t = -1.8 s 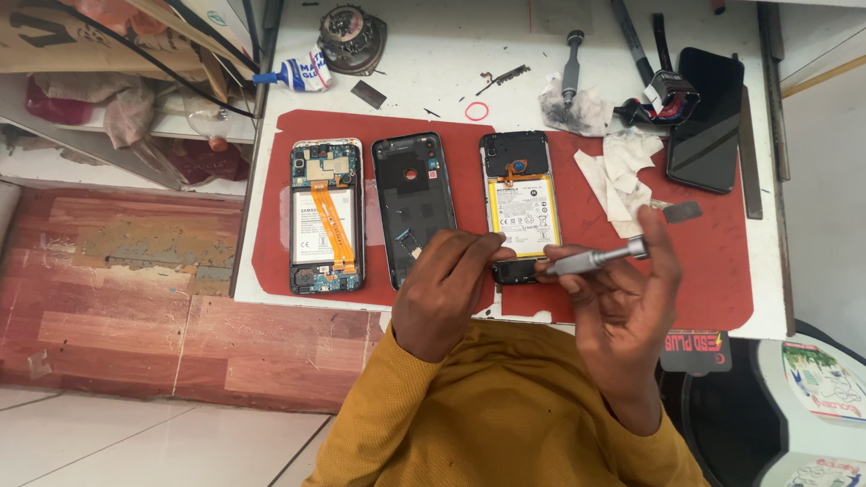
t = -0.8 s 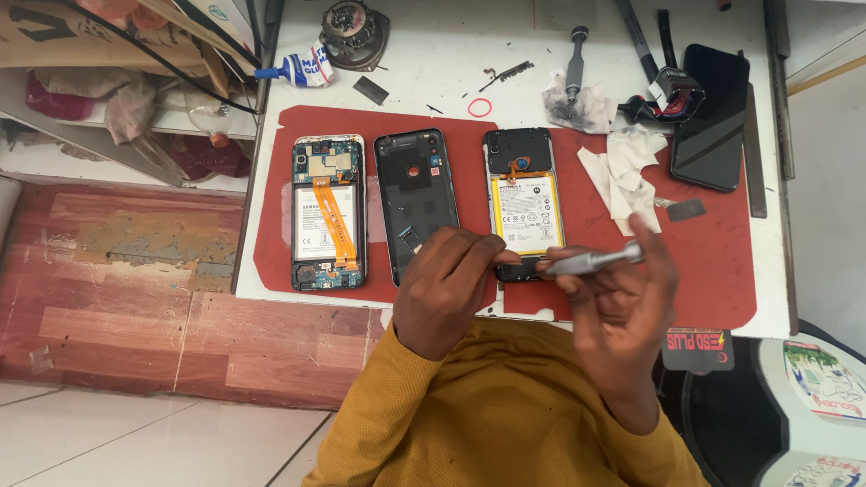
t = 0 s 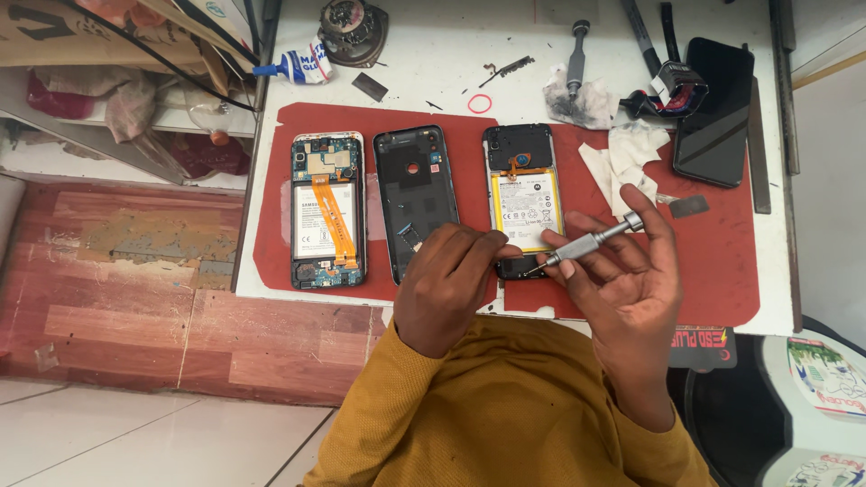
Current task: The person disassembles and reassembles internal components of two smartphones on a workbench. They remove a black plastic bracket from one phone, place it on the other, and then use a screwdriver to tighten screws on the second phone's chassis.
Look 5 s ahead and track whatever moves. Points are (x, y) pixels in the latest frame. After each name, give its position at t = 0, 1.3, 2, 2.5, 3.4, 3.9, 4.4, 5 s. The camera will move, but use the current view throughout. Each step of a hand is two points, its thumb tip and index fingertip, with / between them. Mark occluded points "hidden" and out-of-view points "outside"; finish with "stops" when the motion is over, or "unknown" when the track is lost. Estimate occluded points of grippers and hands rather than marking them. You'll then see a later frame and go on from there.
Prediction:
silver precision screwdriver: (586, 243) (591, 251) (593, 251) (593, 252) (547, 278) stops
right hand: (567, 263)/(627, 193) (567, 268)/(643, 200) (569, 267)/(648, 201) (569, 269)/(648, 203) (538, 292)/(563, 264) (568, 284)/(543, 266) (547, 282)/(558, 246) (538, 280)/(550, 249)

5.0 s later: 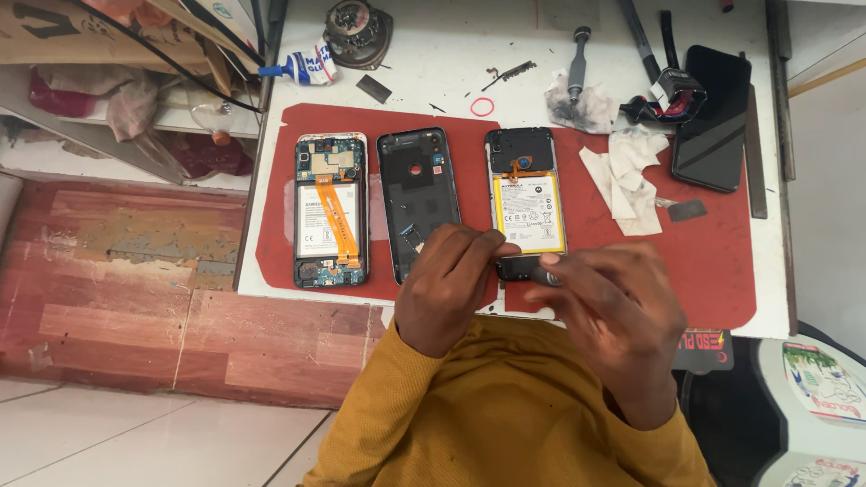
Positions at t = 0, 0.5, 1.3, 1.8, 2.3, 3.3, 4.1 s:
silver precision screwdriver: (547, 276) (587, 259) (585, 236) (593, 241) (598, 236) (573, 245) (565, 250)
left hand: (494, 260)/(498, 237) (501, 261)/(500, 239) (499, 264)/(504, 241) (498, 264)/(505, 237) (501, 271)/(514, 239) (487, 237)/(484, 215) (485, 247)/(492, 215)
right hand: (539, 281)/(552, 251) (570, 264)/(629, 210) (562, 242)/(639, 198) (574, 246)/(652, 201) (580, 239)/(657, 193) (557, 256)/(618, 194) (548, 268)/(596, 204)

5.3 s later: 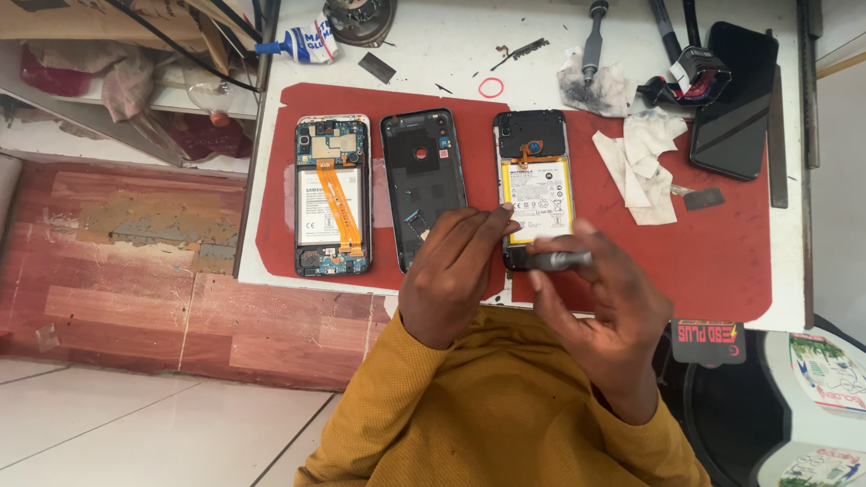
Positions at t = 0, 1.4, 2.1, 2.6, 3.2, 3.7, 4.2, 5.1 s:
silver precision screwdriver: (558, 260) (543, 250) (527, 256) (522, 262) (519, 263) (520, 264) (522, 266) (582, 203)
left hand: (495, 246)/(504, 206) (484, 244)/(496, 210) (478, 236)/(488, 206) (479, 235)/(486, 206) (476, 234)/(485, 207) (478, 232)/(485, 202) (474, 240)/(486, 202) (481, 234)/(492, 212)
right hand: (540, 274)/(585, 220) (561, 261)/(541, 236) (546, 259)/(523, 240) (560, 264)/(524, 242) (521, 266)/(513, 241) (541, 265)/(515, 243) (541, 266)/(513, 241) (569, 212)/(656, 157)

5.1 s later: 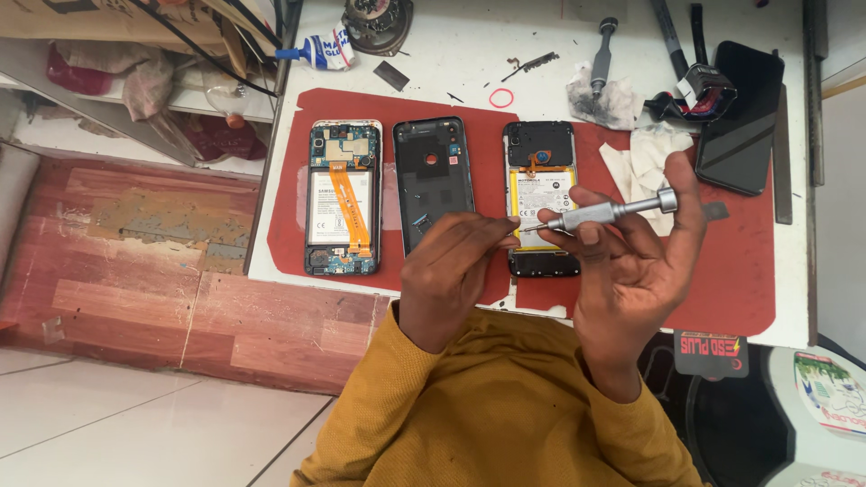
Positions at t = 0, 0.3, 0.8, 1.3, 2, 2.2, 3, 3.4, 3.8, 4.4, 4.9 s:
silver precision screwdriver: (598, 214) (589, 214) (596, 217) (577, 235) (546, 241) (534, 250) (530, 252) (526, 252) (539, 246) stops
left hand: (496, 240)/(509, 218) (499, 243)/(512, 222) (502, 242)/(510, 216) (485, 219)/(486, 215) (484, 225)/(483, 223) (480, 223)/(484, 221) (466, 223)/(480, 221) (468, 218)/(476, 222) (465, 221)/(478, 222) (468, 216)/(469, 218) (469, 222)/(480, 225)
right hand: (585, 221)/(672, 171) (580, 222)/(659, 166) (586, 227)/(672, 174) (562, 243)/(623, 183) (556, 240)/(573, 194) (538, 251)/(535, 215) (550, 262)/(526, 233) (537, 260)/(515, 227) (546, 247)/(540, 211) stops

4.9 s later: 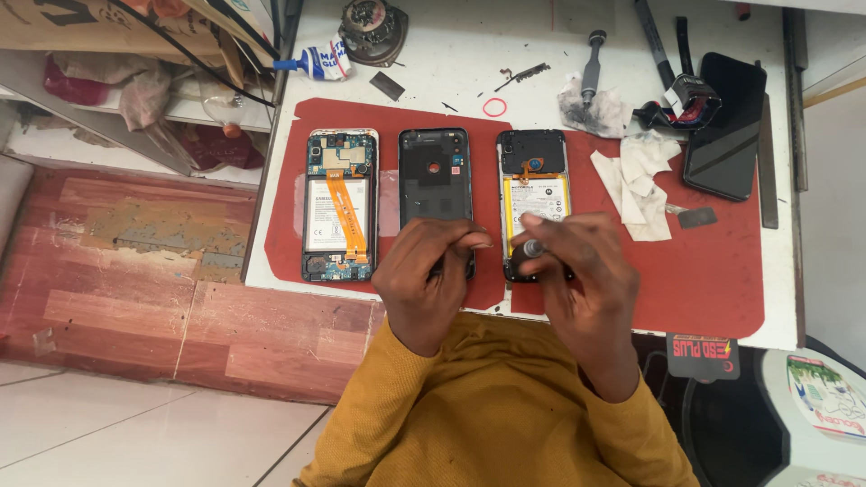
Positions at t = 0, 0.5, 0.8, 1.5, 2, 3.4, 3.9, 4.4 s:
silver precision screwdriver: (529, 250) (535, 244) (526, 252) (527, 252) (538, 243) (575, 227) (589, 224) (603, 225)
left hand: (465, 228)/(476, 231) (471, 228)/(477, 229) (470, 228)/(476, 229) (479, 225)/(481, 229) (481, 228)/(485, 229) (512, 253)/(506, 241) (515, 250)/(506, 239) (510, 246)/(505, 239)
right hand: (539, 249)/(531, 218) (528, 260)/(530, 213) (523, 257)/(525, 215) (538, 246)/(522, 216) (527, 247)/(544, 198) (561, 236)/(634, 181) (582, 229)/(655, 178) (595, 227)/(649, 172)

